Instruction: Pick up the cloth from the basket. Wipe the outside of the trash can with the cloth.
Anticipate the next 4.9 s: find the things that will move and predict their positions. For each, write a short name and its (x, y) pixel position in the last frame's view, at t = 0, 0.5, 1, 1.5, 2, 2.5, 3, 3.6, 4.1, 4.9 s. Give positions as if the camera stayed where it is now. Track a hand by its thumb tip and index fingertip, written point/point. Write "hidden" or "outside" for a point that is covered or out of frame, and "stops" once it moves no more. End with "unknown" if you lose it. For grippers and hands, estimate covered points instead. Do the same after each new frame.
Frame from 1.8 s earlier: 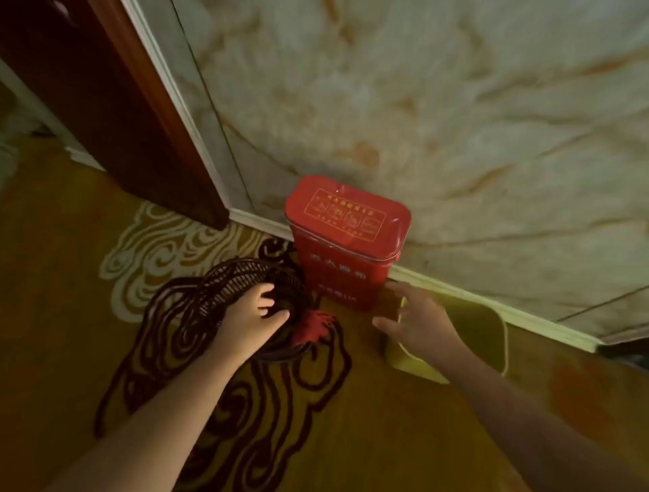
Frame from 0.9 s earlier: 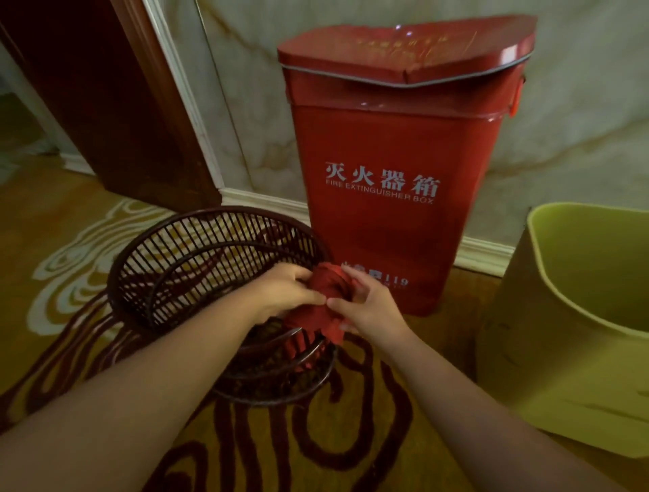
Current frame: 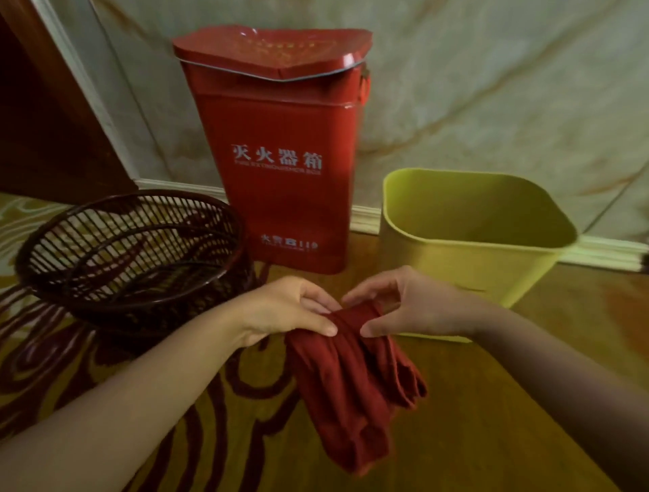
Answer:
red cloth: (352, 383) (442, 370) (494, 363) (628, 320) (494, 357) (504, 364) (557, 399) (569, 394) (514, 366) (497, 303)
yellow plastic trash can: (464, 254) (464, 254) (438, 256) (464, 387) (454, 411) (468, 409) (446, 397) (467, 406) (480, 389) (506, 345)
left hand: (333, 338)/(345, 317) (415, 255)/(423, 231) (456, 243)/(460, 250) (438, 296)/(450, 301) (416, 320)/(422, 316) (432, 344)/(441, 309) (407, 329)/(409, 328) (395, 373)/(399, 349) (423, 303)/(431, 301) (441, 288)/(461, 284)
right hand: (357, 333)/(337, 303) (458, 340)/(451, 334) (546, 339)/(541, 332) outside (625, 294)/(628, 243) (465, 332)/(470, 280) (505, 353)/(518, 322) (567, 357)/(568, 345) (494, 384)/(489, 320) (478, 306)/(480, 256)

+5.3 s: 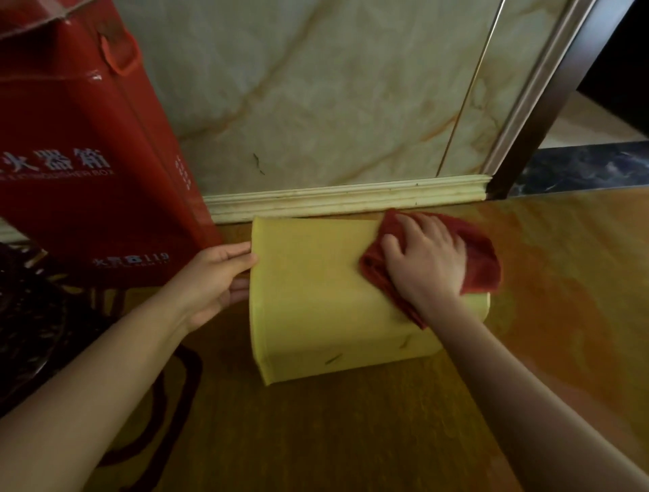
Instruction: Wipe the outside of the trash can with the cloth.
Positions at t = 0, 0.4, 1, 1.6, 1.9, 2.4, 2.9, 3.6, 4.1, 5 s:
red cloth: (431, 264) (442, 254) (349, 276) (364, 271) (325, 266) (374, 285) (385, 305) (338, 279) (405, 258) (376, 252)
yellow plastic trash can: (355, 297) (353, 288) (352, 330) (304, 329) (301, 324) (294, 321) (300, 315) (283, 305) (322, 254) (331, 221)
left hand: (262, 257)/(277, 244) (265, 240)/(277, 234) (265, 255)/(279, 256) (253, 294)/(248, 252) (220, 296)/(240, 267) (268, 316)/(244, 252) (280, 263)/(294, 214) (242, 253)/(257, 231) (250, 245)/(264, 238) (298, 238)/(292, 232)
right hand: (386, 233)/(397, 210) (408, 243)/(406, 221) (318, 284)/(322, 229) (329, 273)/(334, 240) (290, 272)/(285, 231) (336, 265)/(341, 236) (362, 268)/(370, 242) (306, 247)/(308, 215) (416, 221)/(419, 215) (396, 215)/(394, 206)

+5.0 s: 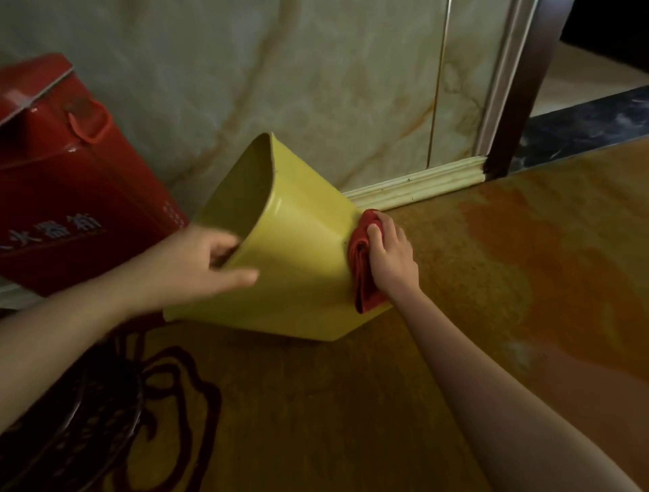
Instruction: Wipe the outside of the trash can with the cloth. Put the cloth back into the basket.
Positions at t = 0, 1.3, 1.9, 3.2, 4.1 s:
red cloth: (367, 260) (381, 294) (364, 423) outside (12, 410)
yellow plastic trash can: (286, 249) (317, 240) (348, 244) (381, 227) (381, 227)
left hand: (266, 267)/(264, 261) (310, 205)/(310, 207) (321, 264)/(321, 253) outside outside
right hand: (374, 222)/(376, 211) (370, 300)/(400, 259) (361, 417)/(367, 371) outside (24, 382)/(20, 346)

